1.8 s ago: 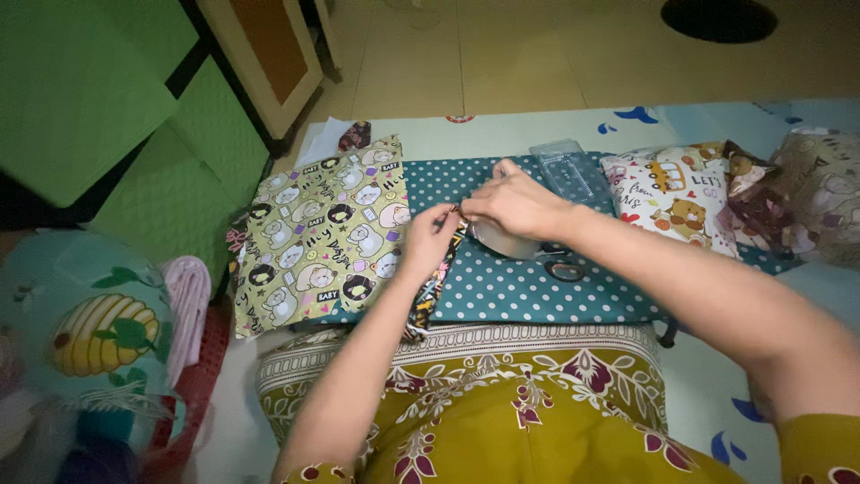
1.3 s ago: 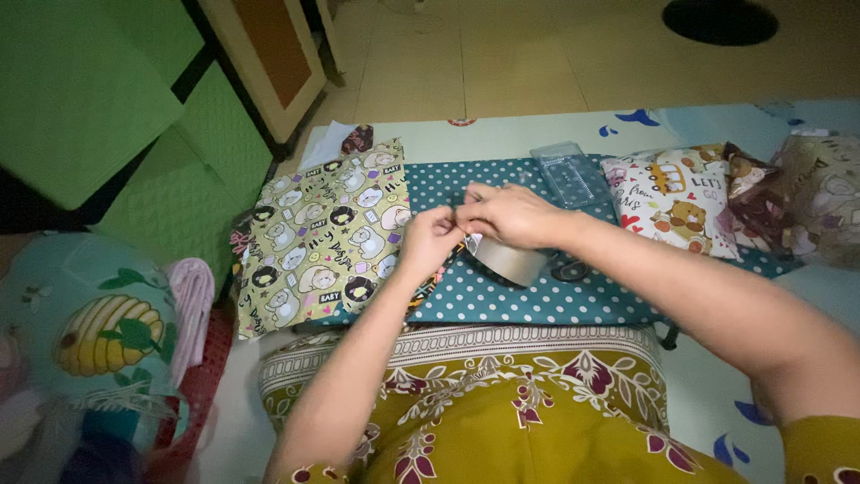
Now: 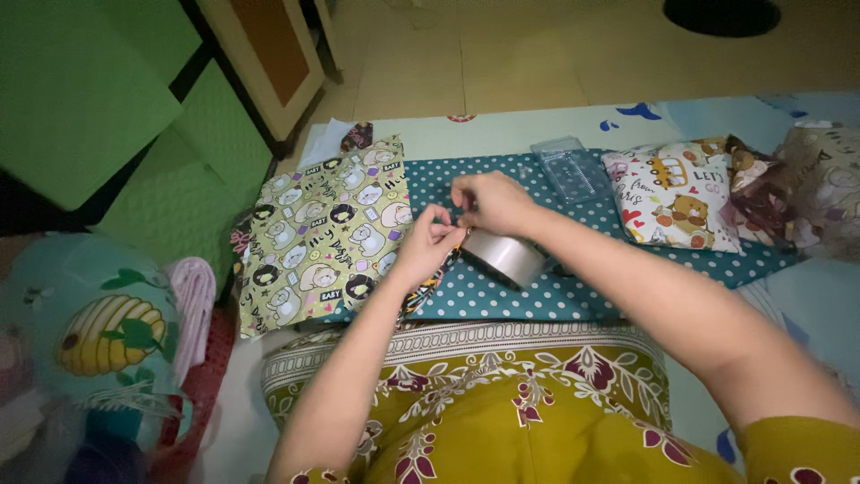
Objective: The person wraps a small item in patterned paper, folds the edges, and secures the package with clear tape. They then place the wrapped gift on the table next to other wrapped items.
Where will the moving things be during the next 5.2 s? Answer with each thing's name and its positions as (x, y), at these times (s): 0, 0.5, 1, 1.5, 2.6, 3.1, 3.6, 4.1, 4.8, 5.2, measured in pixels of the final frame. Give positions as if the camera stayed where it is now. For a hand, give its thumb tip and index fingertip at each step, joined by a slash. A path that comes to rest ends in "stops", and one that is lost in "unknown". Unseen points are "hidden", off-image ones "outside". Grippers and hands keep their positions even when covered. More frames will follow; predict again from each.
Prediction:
narrow gift in black colorful paper: (430, 284) (427, 283) (428, 283) (432, 263) (427, 279) (441, 268) (457, 271) stops
roll of clear tape: (503, 255) (488, 247) (495, 248) (495, 233) (496, 227) (502, 201) (501, 187) stops
black-handled scissors: (560, 266) (560, 266) (560, 266) (560, 266) (560, 266) (560, 266) (560, 266) (550, 254) (516, 257) (486, 244)
left hand: (460, 232)/(450, 225) (455, 225)/(456, 219) (459, 226)/(455, 230) (443, 208)/(442, 210) (438, 216)/(440, 221) (442, 204)/(448, 210) (449, 210)/(454, 218) (454, 214)/(454, 214) (447, 213)/(447, 218) (443, 213)/(442, 213)
right hand: (466, 224)/(463, 204) (468, 240)/(485, 211) (469, 240)/(484, 210) (462, 230)/(478, 200) (453, 238)/(474, 200) (464, 225)/(487, 193) (487, 228)/(492, 199) (566, 260)/(556, 248) (509, 256)/(502, 266) (480, 230)/(470, 256)

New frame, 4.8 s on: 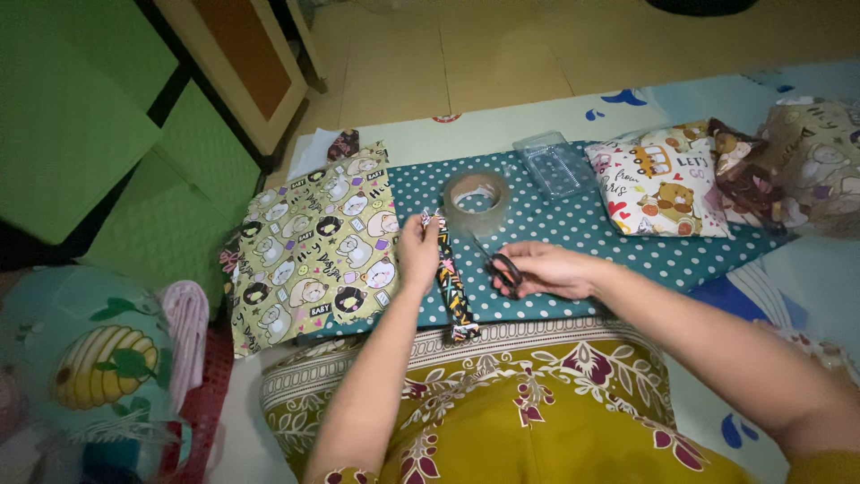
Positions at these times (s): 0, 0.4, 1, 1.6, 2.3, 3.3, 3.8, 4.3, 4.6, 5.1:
narrow gift in black colorful paper: (450, 280) (452, 278) (449, 275) (433, 280) (431, 288) (467, 255) (465, 253) (468, 253) (468, 262) (463, 246)
black-handled scissors: (497, 265) (467, 253) (469, 250) (466, 249) (478, 258) hidden hidden (515, 250) stops
left hand: (436, 219)/(437, 224) (432, 220)/(431, 220) (429, 220)/(430, 222) (422, 227)/(423, 227) (412, 226)/(414, 225) (443, 195)/(439, 200) (439, 184)/(441, 204) (449, 194)/(451, 188) (450, 193)/(453, 192) (474, 213)/(475, 200)
right hand: (499, 260)/(493, 269) (467, 235)/(461, 261) (463, 242)/(465, 257) (459, 235)/(460, 255) (476, 265)/(476, 255) (462, 207)/(460, 189) (466, 207)/(455, 181) (469, 206)/(464, 190) (466, 205)/(466, 194) (483, 183)/(478, 179)

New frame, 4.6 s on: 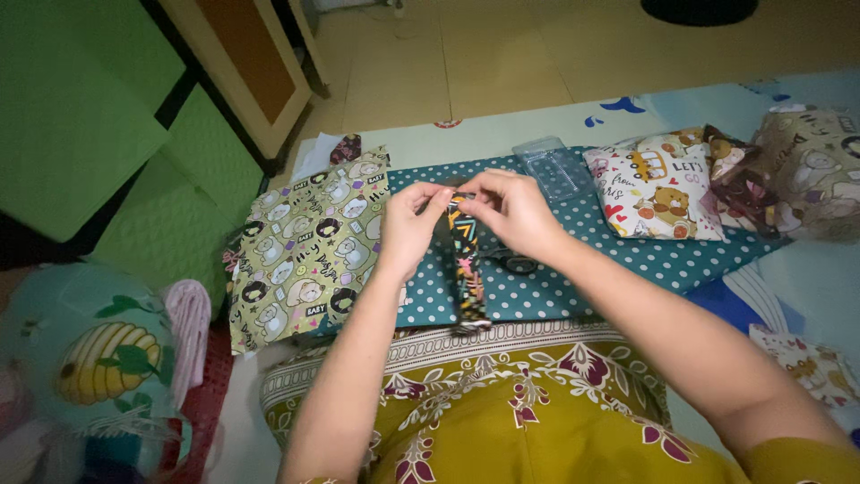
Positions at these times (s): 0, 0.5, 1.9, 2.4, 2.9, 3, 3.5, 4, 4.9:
narrow gift in black colorful paper: (466, 262) (462, 246) (463, 256) (482, 238) (595, 196) (644, 155) (680, 122) (679, 127) (679, 163)
light green cartoon wrapping paper: (310, 249) (310, 249) (310, 249) (310, 249) (310, 249) (310, 249) (310, 249) (310, 249) (346, 253)
left hand: (449, 194)/(452, 193) (472, 213)/(474, 201) (469, 264)/(466, 278) (432, 214)/(432, 207) (520, 212)/(509, 177) (549, 212)/(537, 171) (661, 204)/(662, 174) (546, 211)/(549, 174) (359, 268)/(355, 249)
right hand: (464, 206)/(465, 194) (482, 184)/(477, 180) (498, 211)/(479, 228) (536, 249)/(524, 244) (603, 229)/(603, 189) (645, 194)/(652, 148) (678, 162)/(666, 134) (621, 184)/(621, 160) (418, 304)/(397, 287)

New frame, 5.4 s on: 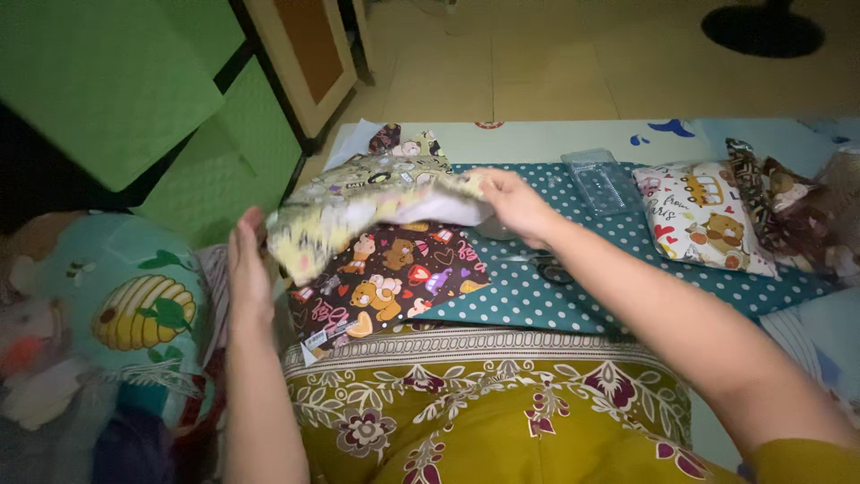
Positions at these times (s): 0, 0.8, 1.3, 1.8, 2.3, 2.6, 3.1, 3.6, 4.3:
roll of clear tape: (497, 215) (494, 210) (496, 210) (513, 195) stops
light green cartoon wrapping paper: (376, 202) (377, 236) (366, 235) (365, 233) (343, 196) (345, 154) (424, 179) (450, 182) (397, 250)
clear plastic box: (601, 183) (601, 183) (601, 183) (601, 183) (591, 181) (578, 178) hidden hidden (392, 201)
brown teddy bear wrapping paper: (383, 276) (383, 276) (383, 276) (383, 276) (372, 297) (332, 272) (309, 311) stops
left hand: (237, 221)/(253, 208) (304, 233)/(332, 220) (272, 224)/(310, 205) (236, 229)/(280, 204) (282, 189)/(288, 177) (354, 147)/(365, 154) (482, 264)/(491, 205) (339, 206)/(368, 203) (341, 267)/(321, 239)
right hand: (481, 184)/(466, 182) (497, 237)/(491, 208) (502, 238)/(501, 222) (535, 222)/(521, 187) (590, 217)/(577, 178) (593, 194)/(579, 163) (479, 166)/(478, 160) (482, 146)/(470, 119) (459, 228)/(423, 203)

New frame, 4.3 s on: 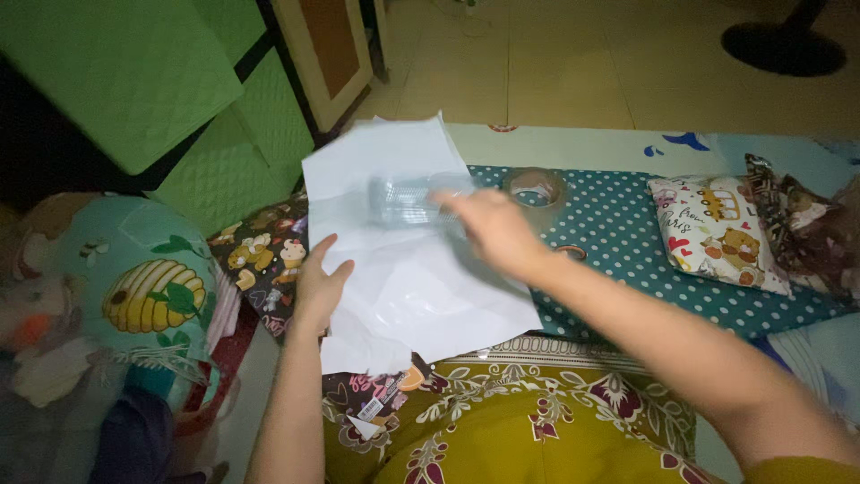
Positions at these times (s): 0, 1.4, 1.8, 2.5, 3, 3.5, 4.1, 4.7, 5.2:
light green cartoon wrapping paper: (407, 249) (414, 230) (415, 234) (420, 222) (403, 246) (403, 239) (416, 238) (414, 226) (414, 225)
clear plastic box: (410, 199) (417, 252) (413, 239) (411, 246) (408, 251) (404, 258) (389, 247) hidden hidden
left hand: (353, 262)/(334, 232) (431, 335)/(429, 300) (424, 301)/(426, 264) (416, 287)/(390, 245) (321, 258)/(317, 251) (275, 242)/(290, 250) (407, 308)/(343, 290) (418, 253)/(406, 216) (424, 256)/(410, 223)
right hand: (476, 232)/(441, 203) (441, 282)/(424, 274) (441, 259)/(439, 266) (493, 217)/(465, 239) (458, 252)/(432, 273) (442, 300)/(426, 289) (439, 274)/(423, 271) (450, 267)/(437, 250) (457, 257)/(451, 220)

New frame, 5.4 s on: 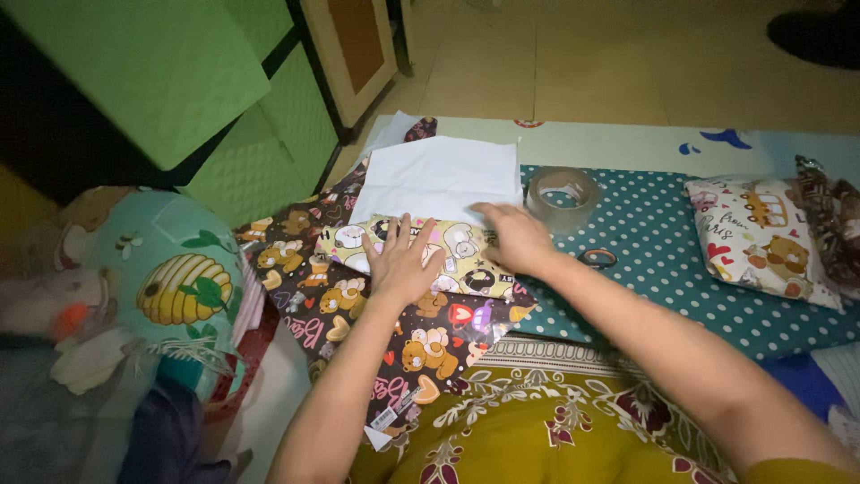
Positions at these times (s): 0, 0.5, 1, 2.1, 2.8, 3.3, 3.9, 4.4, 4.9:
light green cartoon wrapping paper: (433, 223) (433, 220) (428, 214) (413, 236) (431, 238) (432, 237) (421, 253) (427, 260) (431, 259)
left hand: (442, 253)/(429, 219) (391, 250)/(381, 224) (423, 255)/(414, 228) (432, 257)/(424, 223) (434, 254)/(436, 215) (447, 263)/(431, 220) (391, 241)/(375, 217) (422, 204)/(426, 180) (371, 249)/(309, 235)
right hand: (481, 254)/(472, 208) (428, 290)/(425, 239) (439, 249)/(428, 222) (489, 235)/(466, 242) (505, 226)/(509, 212) (528, 249)/(495, 237) (426, 252)/(415, 217) (427, 273)/(418, 239) (430, 272)/(418, 238)

